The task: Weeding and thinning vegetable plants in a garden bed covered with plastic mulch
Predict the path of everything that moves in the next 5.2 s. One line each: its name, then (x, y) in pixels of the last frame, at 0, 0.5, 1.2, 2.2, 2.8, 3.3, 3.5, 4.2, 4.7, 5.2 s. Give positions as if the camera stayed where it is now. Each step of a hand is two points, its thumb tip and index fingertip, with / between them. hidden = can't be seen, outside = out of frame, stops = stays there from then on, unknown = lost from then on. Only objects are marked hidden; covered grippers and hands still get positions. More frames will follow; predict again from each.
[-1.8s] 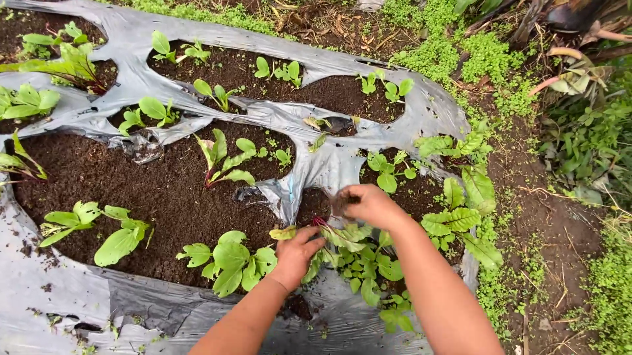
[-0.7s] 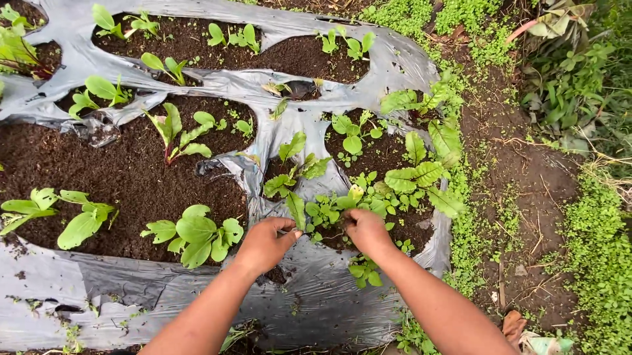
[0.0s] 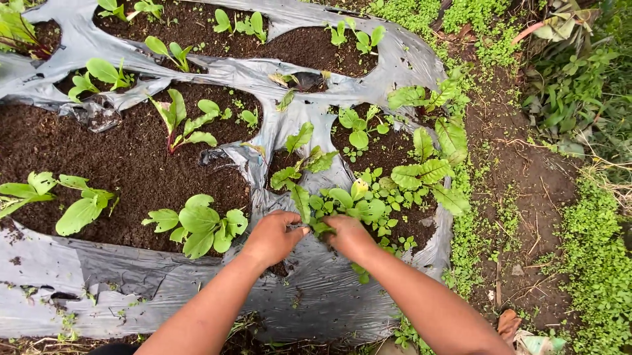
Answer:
small leafy weed clump: (321, 215) (327, 326) (316, 337) stops
seedling with a yellow leaf: (355, 202) (355, 202) (355, 202) (367, 215) (337, 224) (347, 227) (356, 220) (345, 206) (340, 205) (339, 206)
left hand: (303, 228)/(299, 220) (313, 222)/(310, 214) (309, 213)/(302, 209) (346, 240)/(355, 206) (336, 266)/(351, 239) (332, 270)/(347, 242) (331, 270)/(349, 243) (333, 242)/(336, 219) (333, 244)/(334, 219) (326, 241)/(332, 220)
right hand: (327, 237)/(322, 221) (352, 337)/(319, 310) (350, 198)/(347, 194) (370, 177)/(363, 167) (334, 204)/(331, 191) (340, 197)/(336, 187) (392, 253)/(389, 247) (379, 216)/(373, 210) (352, 223)/(347, 212) (350, 242)/(342, 228)

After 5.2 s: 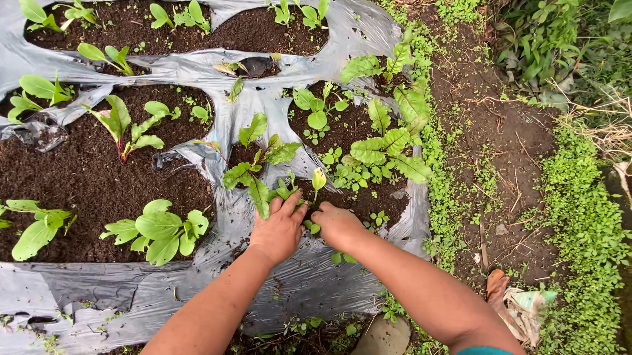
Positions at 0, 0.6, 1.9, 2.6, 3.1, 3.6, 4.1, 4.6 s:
seedling with a yellow leaf: (304, 192) (305, 191) (305, 191) (304, 191) (305, 191) (313, 181) (316, 181) (320, 181)
broad-leaved weed sprig: (343, 256) (334, 249) (364, 233) (349, 238) (373, 251) hidden hidden hidden
tuft of small-leaved weeds: (355, 175) (355, 175) (355, 175) (355, 175) (355, 175) (361, 162) (359, 159) (350, 151)
left hand: (299, 230)/(304, 207) (305, 233)/(308, 208) (306, 234)/(308, 208) (306, 236)/(308, 210) (308, 237)/(308, 209) (344, 218)/(343, 203) (330, 197)/(324, 174) (319, 203)/(314, 175)
right hand: (324, 227)/(315, 214) (351, 249)/(335, 233) (375, 240)/(360, 208) (362, 227)/(357, 212) (392, 249)/(374, 238) (360, 207)/(365, 174) (372, 198)/(371, 189) (351, 185)/(347, 173)

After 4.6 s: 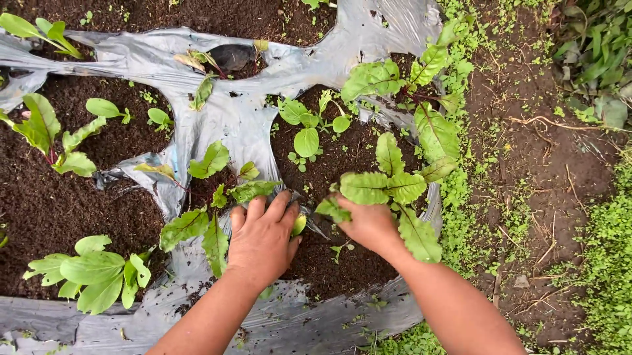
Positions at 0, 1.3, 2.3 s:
round-leaved green seedling: (307, 126) (306, 132) (295, 111)
right hand: (342, 219)/(340, 201) (326, 151)/(326, 143) (270, 149)/(273, 132)

